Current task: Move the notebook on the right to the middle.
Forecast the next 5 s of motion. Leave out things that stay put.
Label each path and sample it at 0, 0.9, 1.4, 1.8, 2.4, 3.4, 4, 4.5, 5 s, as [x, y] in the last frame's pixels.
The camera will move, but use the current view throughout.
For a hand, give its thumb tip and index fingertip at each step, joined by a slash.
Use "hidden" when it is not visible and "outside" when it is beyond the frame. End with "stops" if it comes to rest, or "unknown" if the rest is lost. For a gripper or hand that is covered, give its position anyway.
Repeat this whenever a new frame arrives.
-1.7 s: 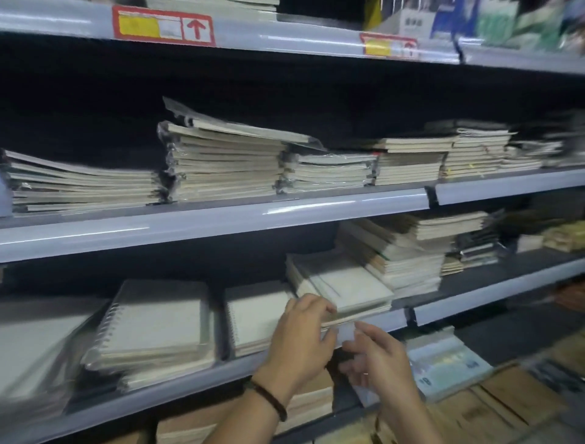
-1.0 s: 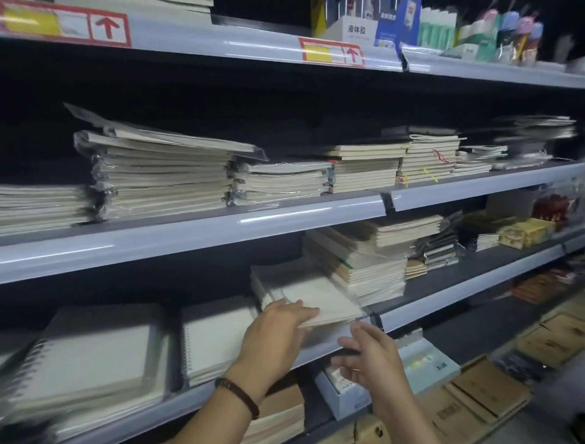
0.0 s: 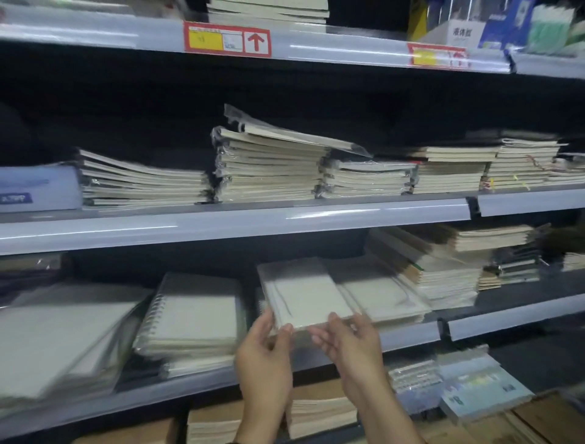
small plastic-wrapped white notebook: [303, 293] [296, 311] [293, 312] [293, 312] [293, 312] hidden hidden hidden hidden
small plastic-wrapped white notebook: [377, 288] [377, 288] [375, 284] [385, 295] [335, 280] [295, 299] [294, 308] stops
left hand: [286, 326]/[273, 304] [335, 350]/[337, 327] [373, 326]/[388, 305] [387, 336]/[402, 320] [365, 319]/[360, 316] [272, 322]/[275, 323] [278, 339]/[258, 320] [178, 398]/[184, 399] outside
right hand: [330, 316]/[335, 311] [366, 328]/[360, 333] [414, 324]/[410, 322] [416, 324]/[409, 334] [362, 341]/[357, 324] [328, 329]/[340, 319] [335, 332]/[340, 313] [198, 367]/[186, 365] outside

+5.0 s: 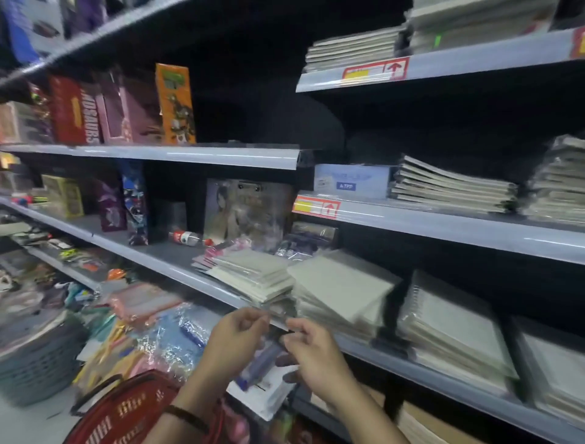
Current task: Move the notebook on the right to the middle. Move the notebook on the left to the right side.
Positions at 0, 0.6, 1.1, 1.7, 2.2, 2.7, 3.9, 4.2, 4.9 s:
bunch of small wrapped spiral notebooks: [254, 265] [258, 264] [260, 265] [253, 267] [228, 270] [294, 310] [576, 341] [552, 354] [565, 363]
left hand: [265, 321]/[269, 322] [225, 245]/[218, 255] [235, 259]/[226, 263] [227, 246]/[210, 250] [218, 270]/[217, 269] [268, 306]/[280, 299] [568, 325]/[583, 328] outside/[575, 342] outside/[583, 334]
right hand: [287, 337]/[283, 320] [246, 283]/[252, 281] [249, 260]/[246, 267] [251, 267]/[249, 277] [233, 279]/[232, 299] [336, 307]/[336, 293] outside outside outside

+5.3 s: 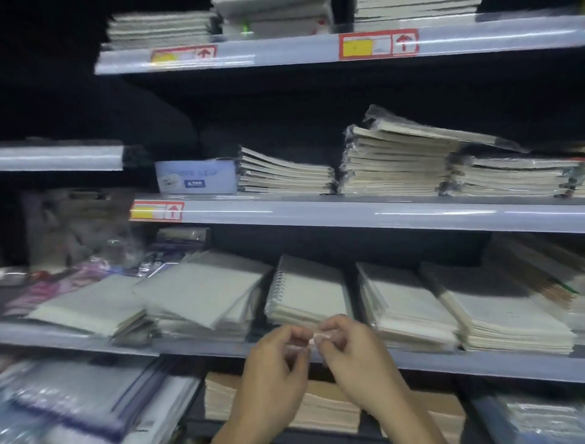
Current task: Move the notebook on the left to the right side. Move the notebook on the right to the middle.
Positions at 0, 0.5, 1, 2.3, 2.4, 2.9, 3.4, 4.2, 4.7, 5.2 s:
bunch of thin white exercise books: [93, 306] [93, 306] [87, 305] outside [22, 349] [192, 344] [336, 374] [499, 311] [498, 295] [515, 303]
left hand: [304, 350]/[316, 345] [96, 365]/[97, 369] [88, 309]/[85, 330] outside outside [154, 368]/[163, 338] [300, 383]/[304, 349] [472, 317]/[475, 310] [481, 291]/[452, 298] [509, 297]/[482, 292]
right hand: [317, 333]/[316, 330] [124, 378]/[127, 361] [90, 353]/[101, 329] [101, 328]/[89, 338] [124, 336]/[109, 335] [284, 358]/[266, 360] [427, 389]/[398, 369] [572, 341]/[554, 310] [552, 313]/[548, 307] [571, 335]/[575, 320]

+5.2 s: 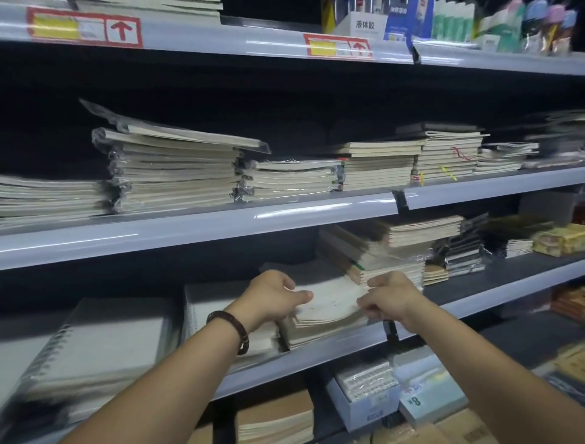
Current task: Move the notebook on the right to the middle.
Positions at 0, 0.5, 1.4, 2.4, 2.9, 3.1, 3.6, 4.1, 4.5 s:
bunch of small wrapped spiral notebooks: [212, 307] [212, 307] [212, 307] [212, 307] [212, 307] [212, 307] [212, 307] [212, 307] [231, 315]
left hand: [310, 290]/[295, 289] [315, 323]/[293, 290] [292, 315]/[296, 300] [295, 317]/[299, 297] [305, 318]/[299, 304] [302, 316]/[295, 312] [295, 322]/[299, 302] [214, 378]/[212, 360] [205, 367]/[179, 333]
right hand: [362, 309]/[366, 295] [350, 314]/[362, 288] [355, 309]/[355, 287] [360, 312]/[360, 289] [362, 309]/[362, 289] [363, 308]/[364, 291] [364, 306]/[364, 294] [323, 348]/[319, 344] [272, 351]/[282, 334]

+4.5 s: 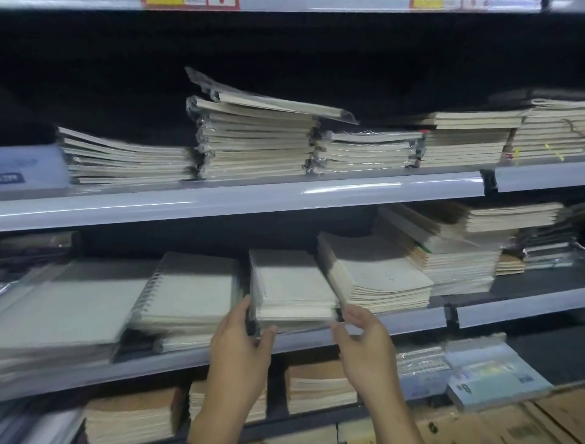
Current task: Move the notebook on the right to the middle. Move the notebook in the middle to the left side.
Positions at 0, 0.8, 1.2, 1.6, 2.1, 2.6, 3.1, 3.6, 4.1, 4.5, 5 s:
bunch of small wrapped spiral notebooks: [291, 281] [288, 279] [289, 278] [288, 280] [287, 284] [285, 277] [287, 278] [288, 281] [289, 279] [288, 279] [274, 283]
left hand: [274, 324]/[250, 292] [264, 297]/[259, 275] [270, 307]/[257, 272] [271, 312]/[254, 274] [267, 312]/[244, 281] [270, 303]/[256, 288] [269, 308]/[256, 291] [270, 266]/[262, 292] [268, 286]/[264, 294] [265, 289]/[267, 298] [207, 301]/[220, 301]
right hand: [334, 319]/[342, 305] [325, 302]/[337, 295] [312, 313]/[330, 304] [314, 315]/[331, 317] [326, 314]/[333, 309] [325, 298]/[330, 304] [320, 315]/[332, 306] [327, 271]/[332, 324] [314, 268]/[324, 304] [312, 272]/[325, 302] [294, 272]/[301, 279]

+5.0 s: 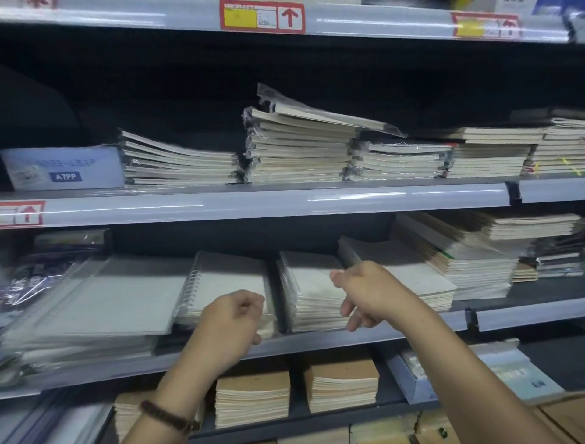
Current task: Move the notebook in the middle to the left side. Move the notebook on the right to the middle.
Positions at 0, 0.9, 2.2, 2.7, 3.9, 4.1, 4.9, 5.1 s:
left hand: [257, 297]/[266, 297] [213, 328]/[198, 305] [205, 311]/[198, 300] [218, 326]/[203, 304] [208, 316]/[194, 302] [207, 314]/[199, 315] [209, 336]/[198, 338] [210, 321]/[198, 337]
right hand: [334, 272]/[336, 279] [257, 314]/[256, 317] [255, 308]/[259, 316] [262, 316]/[268, 321] [280, 309]/[277, 331] [271, 293]/[279, 321] [268, 323]/[272, 338] [271, 318]/[273, 337]

